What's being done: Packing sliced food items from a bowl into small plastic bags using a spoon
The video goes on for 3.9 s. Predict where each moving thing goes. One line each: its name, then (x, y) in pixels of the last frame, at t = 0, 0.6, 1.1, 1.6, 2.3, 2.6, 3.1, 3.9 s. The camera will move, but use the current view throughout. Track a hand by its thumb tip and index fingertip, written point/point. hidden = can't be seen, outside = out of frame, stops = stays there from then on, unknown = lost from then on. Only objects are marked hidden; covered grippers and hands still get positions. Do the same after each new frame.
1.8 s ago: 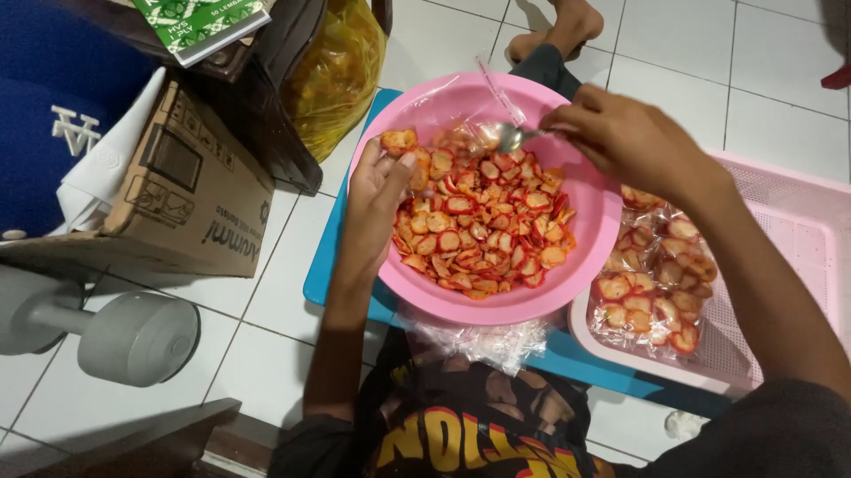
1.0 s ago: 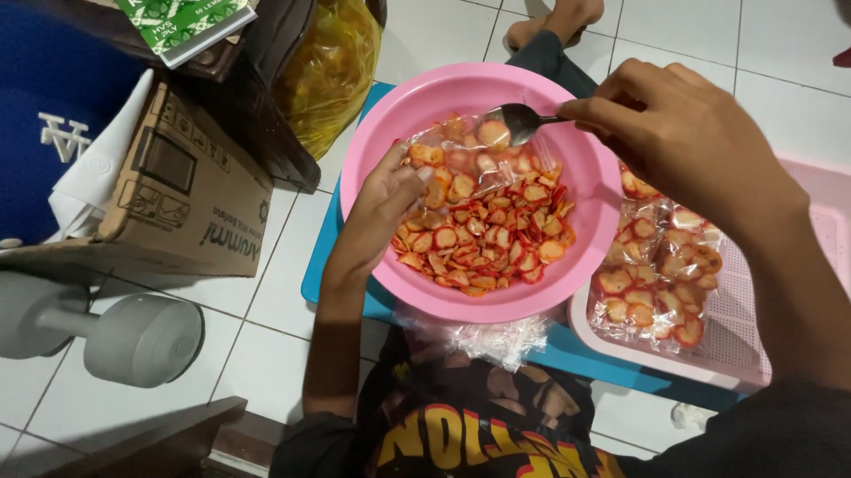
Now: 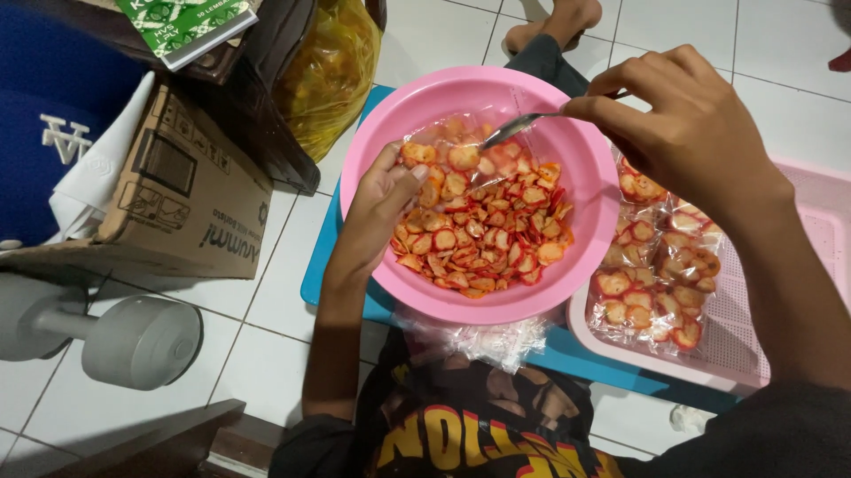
metal spoon: (529, 119) (520, 121) (513, 128) (507, 130) (540, 112) (510, 145) (493, 170) (502, 161)
small clear plastic bag with food slices: (460, 146) (455, 145) (458, 148) (456, 148) (413, 119) (427, 128) (435, 132) (436, 132)
left hand: (419, 173)/(424, 137) (418, 172)/(417, 133) (423, 176)/(433, 148) (420, 175)/(433, 154) (377, 152)/(385, 127) (389, 158)/(395, 134) stops
right hand: (589, 121)/(578, 105) (580, 124)/(571, 109) (571, 129)/(551, 116) (567, 130)/(546, 121) (585, 112)/(567, 100) (550, 147)/(529, 133) (533, 164)/(514, 155) (550, 158)/(529, 145)

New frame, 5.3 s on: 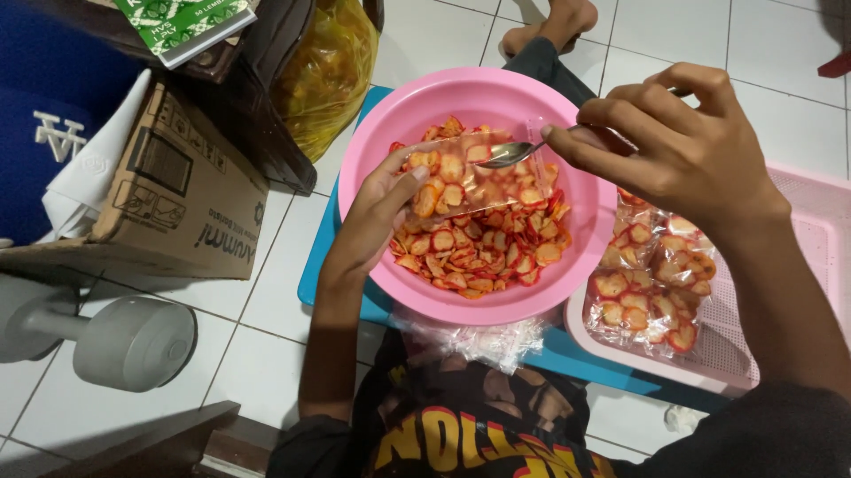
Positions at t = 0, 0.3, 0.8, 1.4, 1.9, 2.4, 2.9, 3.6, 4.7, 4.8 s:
small clear plastic bag with food slices: (472, 173) (471, 171) (469, 177) (462, 157) (450, 151) (466, 163) (475, 179) stops
left hand: (424, 174)/(439, 144) (420, 176)/(433, 149) (421, 175)/(433, 152) (416, 174)/(431, 156) (405, 162)/(418, 144) (416, 171)/(428, 144) (425, 179)/(436, 154) (425, 175)/(438, 150) (422, 180)/(413, 151) (426, 183)/(415, 152)
right hand: (585, 121)/(556, 126) (585, 122)/(564, 123) (571, 137)/(543, 136) (590, 121)/(567, 124) (586, 116)/(569, 118) (562, 137)/(550, 133) (556, 135)/(540, 133) (571, 128)/(553, 126) (558, 131)/(554, 128) (554, 134)/(547, 132)

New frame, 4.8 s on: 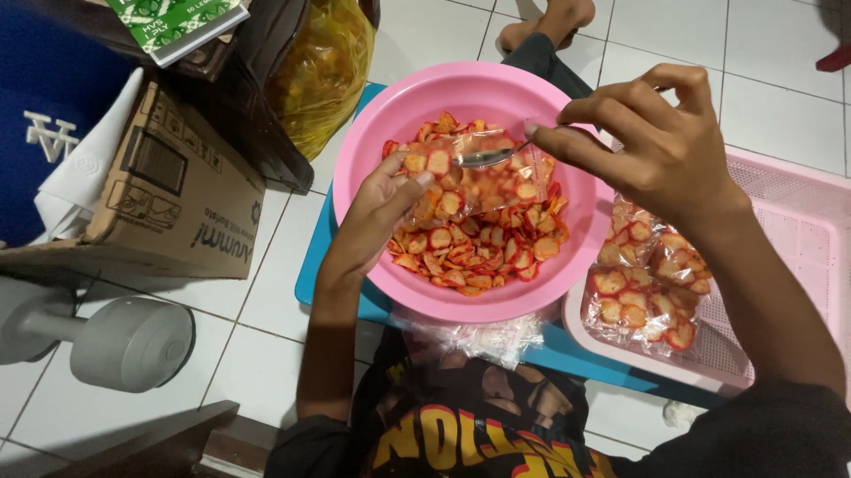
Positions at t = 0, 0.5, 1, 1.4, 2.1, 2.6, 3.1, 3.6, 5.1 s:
metal spoon: (507, 154) (506, 156) (491, 155) (501, 155) (602, 49) (498, 156) (474, 207) (467, 220) (466, 254)
small clear plastic bag with food slices: (473, 173) (471, 173) (475, 175) (471, 174) (421, 129) (434, 136) stops
left hand: (422, 182)/(412, 152) (425, 179)/(428, 150) (427, 186)/(428, 147) (423, 181)/(420, 147) (375, 152)/(379, 134) (389, 158)/(396, 134) stops
right hand: (549, 132)/(542, 130) (558, 128)/(552, 124) (543, 127)/(523, 127) (555, 122)/(545, 125) (656, 38)/(644, 46) (555, 154)/(513, 140) (530, 197)/(487, 192) (508, 206)/(481, 202) (505, 236)/(480, 236)

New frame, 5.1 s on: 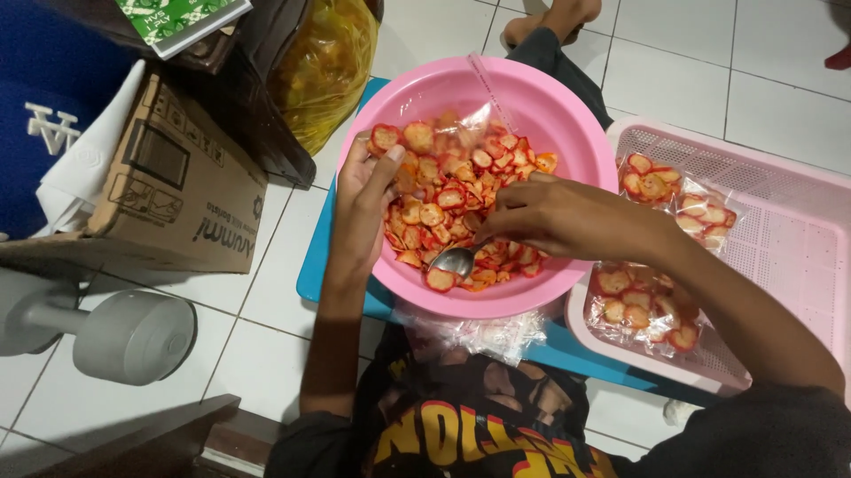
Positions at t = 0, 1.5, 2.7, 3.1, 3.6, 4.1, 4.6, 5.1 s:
metal spoon: (471, 252) (534, 89) (507, 150) (518, 146) (594, 82) (524, 144) (538, 151) (532, 127)
small clear plastic bag with food slices: (440, 131) (451, 138) (455, 146) (449, 144) (447, 144) (483, 181) (475, 170) (471, 172)
left hand: (395, 151)/(397, 133) (398, 158)/(413, 139) (413, 158)/(416, 135) (407, 152)/(411, 130) (406, 162)/(413, 128) (426, 175)/(444, 153) (420, 169)/(436, 142) (422, 170)/(439, 142)
right hand: (511, 235)/(486, 234) (600, 85)/(594, 82) (534, 148)/(539, 155) (566, 146)/(547, 138) (652, 90)/(625, 71) (591, 156)/(556, 131) (599, 143)/(589, 137) (595, 121)/(580, 125)

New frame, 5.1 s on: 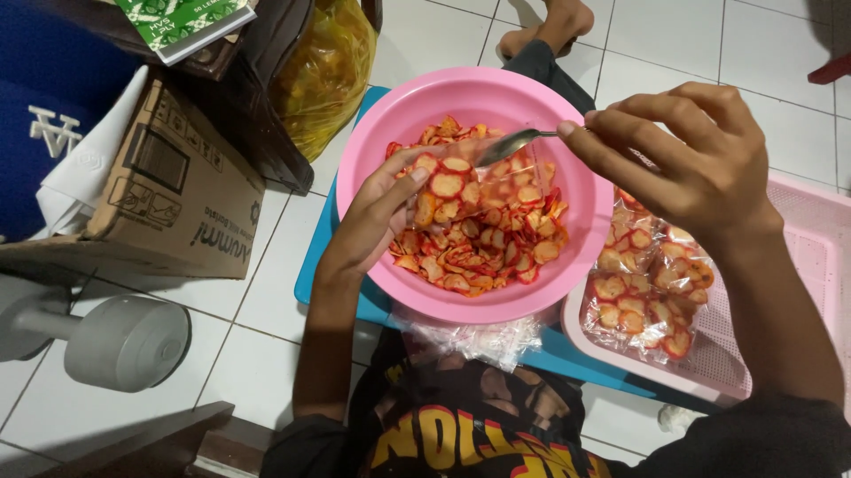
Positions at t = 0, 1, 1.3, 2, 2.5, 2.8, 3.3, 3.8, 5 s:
metal spoon: (529, 135) (619, 43) (529, 160) (513, 178) (589, 166) stops
small clear plastic bag with food slices: (469, 178) (427, 120) (423, 126) (452, 156) (464, 186) (468, 192) (474, 196) (474, 199) (476, 208)
left hand: (421, 175)/(438, 148) (393, 162)/(405, 131) (410, 172)/(415, 134) (441, 188)/(429, 158) (452, 187)/(452, 178) (459, 195)/(460, 189) (459, 205)/(463, 179) (464, 198)/(468, 185) (451, 185)/(464, 172)
right hand: (590, 130)/(576, 134) (664, 56)/(652, 40) (564, 161)/(556, 146) (537, 178)/(529, 162) (488, 185)/(475, 176) (488, 176)/(479, 163) (484, 182)/(477, 169) (490, 178)/(482, 167) (499, 185)/(489, 170)

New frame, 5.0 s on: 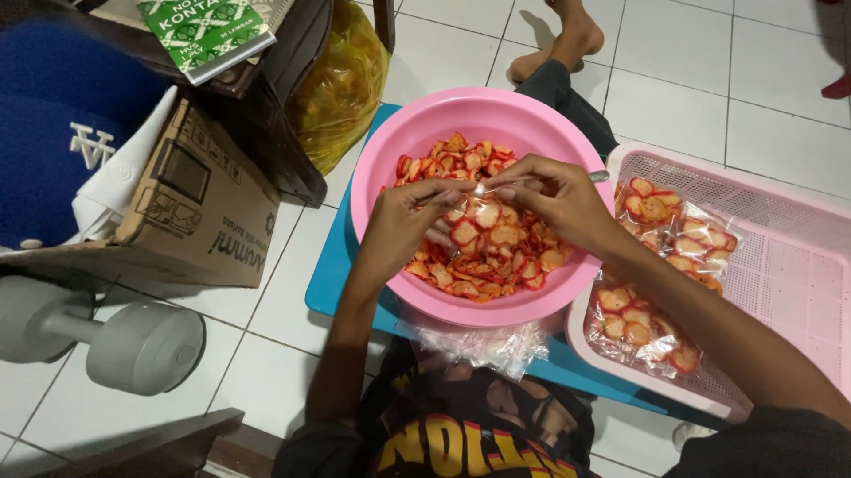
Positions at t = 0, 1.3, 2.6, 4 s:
small clear plastic bag with food slices: (481, 218) (479, 200) (478, 213) (476, 216)
left hand: (457, 196)/(470, 183) (466, 203)/(464, 164) (470, 220)/(468, 181) (472, 221)/(468, 207)
right hand: (504, 196)/(494, 182) (494, 208)/(487, 180) (493, 215)/(484, 171) (486, 215)/(480, 203)

